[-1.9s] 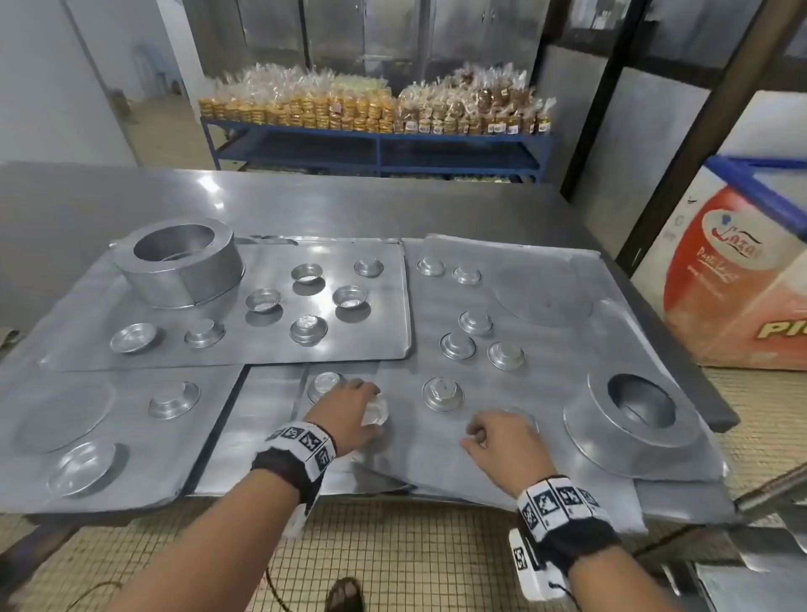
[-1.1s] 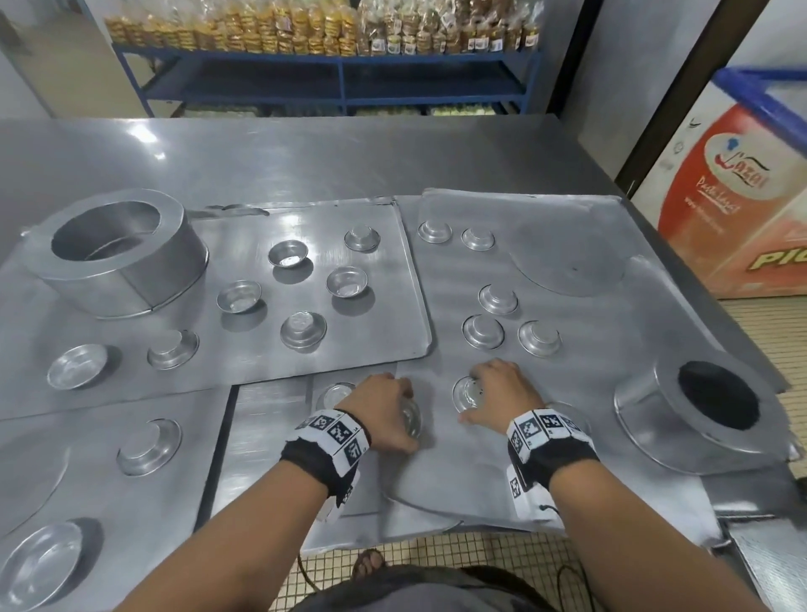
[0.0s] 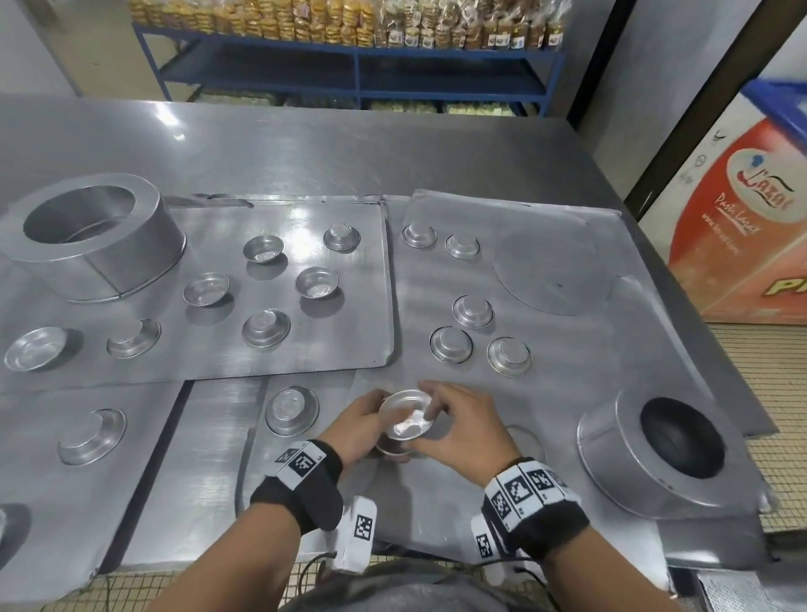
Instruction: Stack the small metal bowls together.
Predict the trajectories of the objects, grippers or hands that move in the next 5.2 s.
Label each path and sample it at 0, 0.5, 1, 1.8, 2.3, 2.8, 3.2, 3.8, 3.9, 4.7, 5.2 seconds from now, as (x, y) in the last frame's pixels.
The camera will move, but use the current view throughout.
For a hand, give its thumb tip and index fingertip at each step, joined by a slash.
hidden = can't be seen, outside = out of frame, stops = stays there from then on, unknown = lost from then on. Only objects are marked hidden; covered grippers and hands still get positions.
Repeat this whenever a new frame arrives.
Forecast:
small metal bowl: (395, 444) (411, 428) (405, 429) (410, 444) (403, 425) (393, 426) (394, 422) (409, 424) (413, 427) (393, 420) (379, 424)
small metal bowl: (525, 443) (516, 445) (507, 448) (428, 414) hidden hidden hidden hidden hidden hidden hidden
small metal bowl: (509, 355) (509, 355) (509, 355) (509, 355) (509, 355) (503, 351) (499, 370) (450, 391) (439, 395) hidden hidden
left hand: (414, 410)/(407, 410) (405, 435)/(413, 412) (402, 438)/(406, 413) (420, 390)/(425, 407) (404, 426)/(407, 407) (399, 429)/(399, 408) (395, 425)/(400, 403) (411, 387)/(417, 398) (412, 382)/(420, 397) (395, 417)/(395, 403) (381, 419)/(381, 407)
right hand: (404, 448)/(420, 410) (440, 459)/(446, 406) (497, 474)/(516, 436) (428, 444)/(447, 407) (449, 426)/(451, 393) (488, 362)/(511, 346) (492, 378)/(509, 359) (446, 409)/(452, 366) (437, 418)/(447, 378) (445, 366)/(455, 336) (442, 360)/(459, 338)

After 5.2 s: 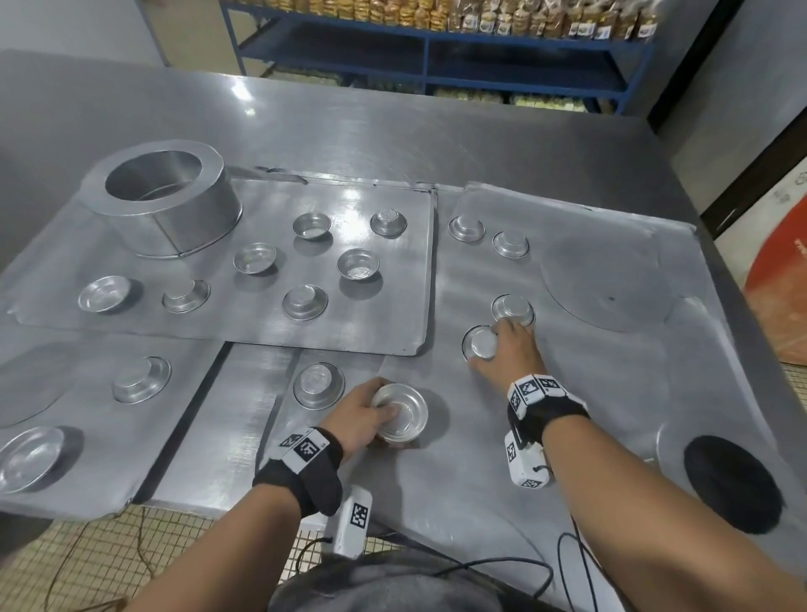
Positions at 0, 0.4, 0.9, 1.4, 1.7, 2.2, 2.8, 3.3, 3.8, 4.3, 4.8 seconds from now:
small metal bowl: (400, 413) (405, 416) (416, 430) (415, 402) (409, 398) (402, 401) (405, 418) (378, 412) (296, 402) (252, 403) (250, 401)
small metal bowl: (480, 343) (452, 367) (422, 403) hidden hidden hidden hidden hidden hidden hidden hidden
small metal bowl: (512, 309) (512, 309) (512, 309) (512, 309) (508, 309) (504, 313) (430, 378) (377, 397) hidden hidden hidden
small metal bowl: (319, 385) (319, 385) (319, 385) (319, 385) (319, 385) (319, 385) (319, 385) (319, 385) (319, 385) (313, 379) (254, 355)
left hand: (402, 408)/(404, 395) (411, 391)/(412, 396) (425, 407)/(427, 395) (419, 397)/(422, 385) (410, 392)/(413, 382) (403, 394)/(405, 384) (405, 364)/(414, 378) (379, 402)/(383, 387) (297, 399)/(300, 383) (251, 403)/(256, 392) (240, 354)/(260, 363)
right hand: (473, 359)/(494, 338) (439, 387)/(467, 345) (419, 437)/(444, 398) (491, 351)/(494, 328) (505, 320)/(527, 305) (494, 326)/(520, 305) (416, 403)/(439, 355) (385, 440)/(401, 388) (332, 386)/(336, 354) (313, 403)/(317, 366) (242, 384)/(259, 326)

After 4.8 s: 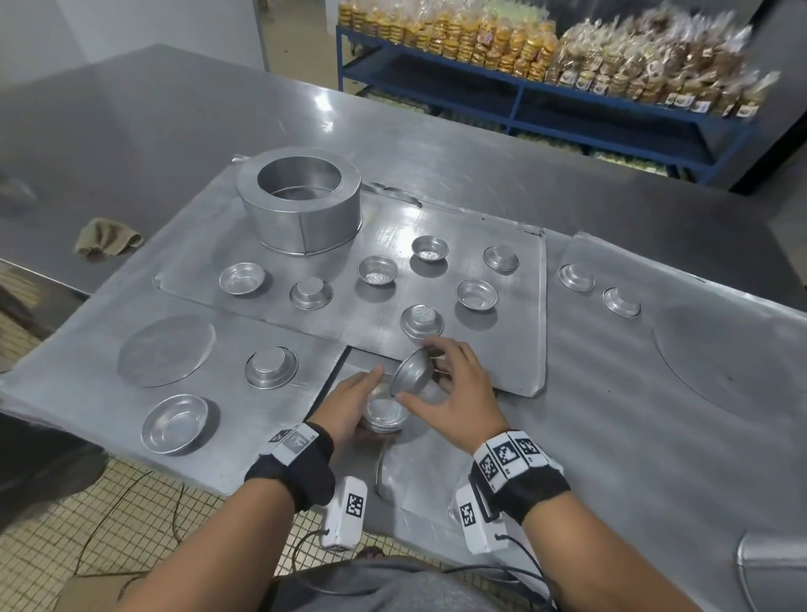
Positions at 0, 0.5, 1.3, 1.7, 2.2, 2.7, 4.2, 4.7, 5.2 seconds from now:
small metal bowl: (385, 413) (379, 404) (364, 378) (362, 376) (378, 383) (409, 402) (422, 402) (451, 432) (490, 433)
small metal bowl: (414, 371) (380, 381) hidden hidden hidden hidden hidden hidden hidden
small metal bowl: (422, 322) (422, 322) (417, 320) (417, 321) (412, 324) (414, 364) hidden hidden hidden
small metal bowl: (477, 295) (477, 295) (477, 295) (477, 295) (477, 295) (477, 295) (458, 341) (472, 403) (489, 429)
left hand: (386, 365)/(393, 376) (382, 384)/(387, 373) (365, 374)/(367, 367) (363, 370)/(365, 366) (382, 373)/(381, 372) (400, 355)/(421, 370) (425, 374)/(424, 384) (459, 376)/(453, 385) (497, 428)/(486, 420)
right hand: (398, 397)/(420, 344) (379, 414)/(399, 368) (407, 329)/(421, 314) (406, 329)/(428, 306) (397, 339)/(418, 297) (416, 388)/(430, 345) (486, 343)/(480, 334) (506, 400)/(493, 390) (523, 429)/(514, 413)

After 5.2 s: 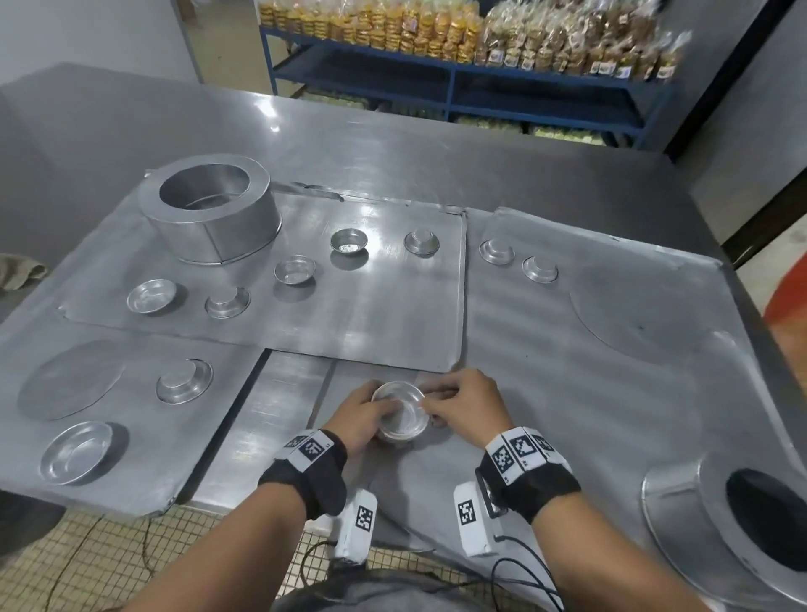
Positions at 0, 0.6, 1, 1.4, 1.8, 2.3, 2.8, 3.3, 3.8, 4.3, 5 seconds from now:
small metal bowl: (400, 413) (455, 436) (466, 448) stops
small metal bowl: (497, 252) (497, 252) (497, 252) (497, 252) (497, 252) (512, 256) (504, 262) (495, 271) (447, 357) (380, 391) (219, 385)
small metal bowl: (540, 269) (540, 269) (540, 269) (540, 269) (540, 269) (537, 267) (538, 268) (542, 275) (498, 329) (392, 362) hidden
left hand: (403, 407)/(398, 401) (450, 433)/(451, 428) (449, 445)/(454, 438) (483, 366)/(465, 376) (501, 280)/(496, 268) (513, 260)/(506, 249) (520, 264)/(512, 252) (490, 261)/(500, 256) (462, 347)/(456, 343) (390, 366)/(392, 361) (201, 387)/(218, 368)
right hand: (428, 404)/(418, 390) (472, 444)/(470, 429) (482, 457)/(482, 442) (501, 393)/(513, 392) (544, 307)/(546, 301) (525, 268)/(548, 267) (532, 272)/(553, 262) (529, 284)/(554, 261) (481, 346)/(508, 310) (384, 395)/(408, 354) (222, 370)/(240, 364)

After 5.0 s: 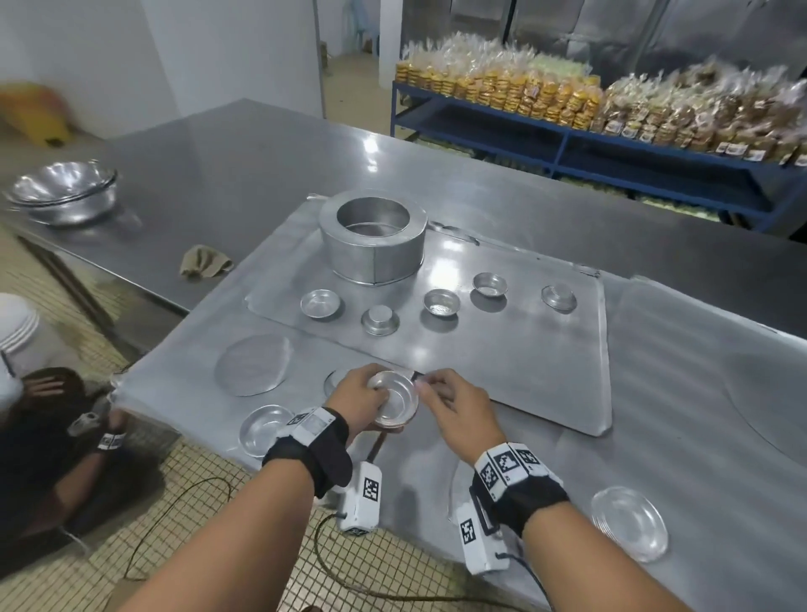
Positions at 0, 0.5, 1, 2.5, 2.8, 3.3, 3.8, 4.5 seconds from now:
small metal bowl: (392, 399) (301, 396) (289, 395) (229, 404) (223, 403) (239, 403) (268, 375) (301, 340)
small metal bowl: (337, 384) (349, 379) (351, 375) hidden hidden hidden hidden hidden
small metal bowl: (264, 430) (264, 430) (264, 430) (264, 430) (284, 394) (255, 378) (268, 370) hidden
left hand: (384, 398)/(399, 384) (290, 398)/(304, 381) (278, 397)/(293, 379) (213, 411)/(227, 384) (216, 405)/(225, 381) (245, 371)/(246, 375) (264, 379)/(267, 358) (300, 340)/(301, 326)
right hand: (414, 387)/(422, 385) (335, 390)/(351, 370) (329, 391)/(355, 360) (288, 421)/(285, 404) (312, 377)/(304, 371) (278, 362)/(270, 352) (290, 356)/(286, 352) (365, 326)/(385, 309)

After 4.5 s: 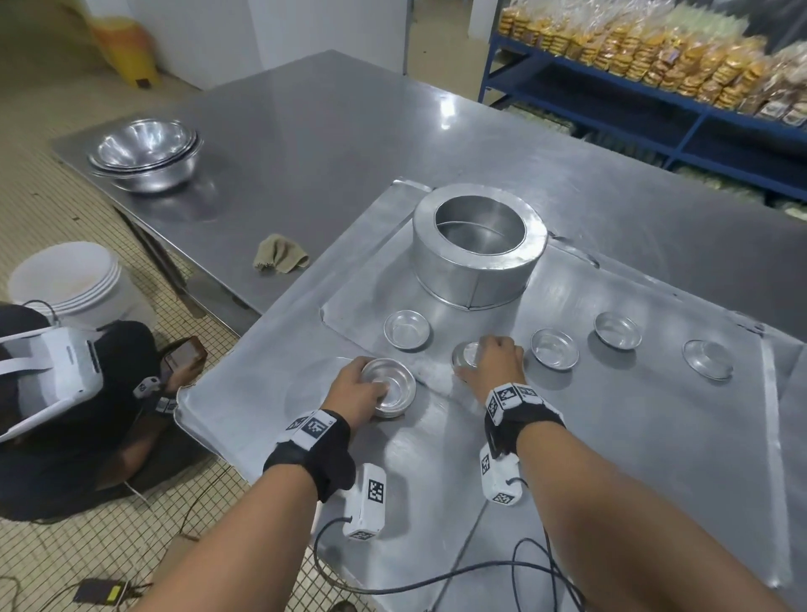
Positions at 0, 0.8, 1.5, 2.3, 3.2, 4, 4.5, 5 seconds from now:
small metal bowl: (388, 387) (409, 394) (369, 385) (371, 396) (445, 391) (460, 385) (461, 425) (491, 452)
small metal bowl: (469, 357) (427, 361) hidden hidden hidden hidden hidden hidden
small metal bowl: (407, 329) (407, 329) (407, 329) (400, 353) hidden hidden hidden hidden
small metal bowl: (555, 350) (555, 350) (555, 350) (555, 350) (555, 350) (524, 348) (482, 398) (493, 445)
left hand: (388, 389)/(390, 369) (415, 343)/(419, 361) (364, 387)/(367, 369) (370, 354)/(374, 372) (439, 392)/(444, 376) (466, 366)/(462, 368) (478, 373)/(469, 389) (493, 441)/(495, 428)
right hand: (459, 367)/(483, 348) (416, 383)/(447, 348) (422, 348)/(428, 339) (423, 349)/(416, 338) (488, 357)/(495, 359) (545, 364)/(545, 348) (510, 402)/(502, 382) (515, 441)/(514, 427)

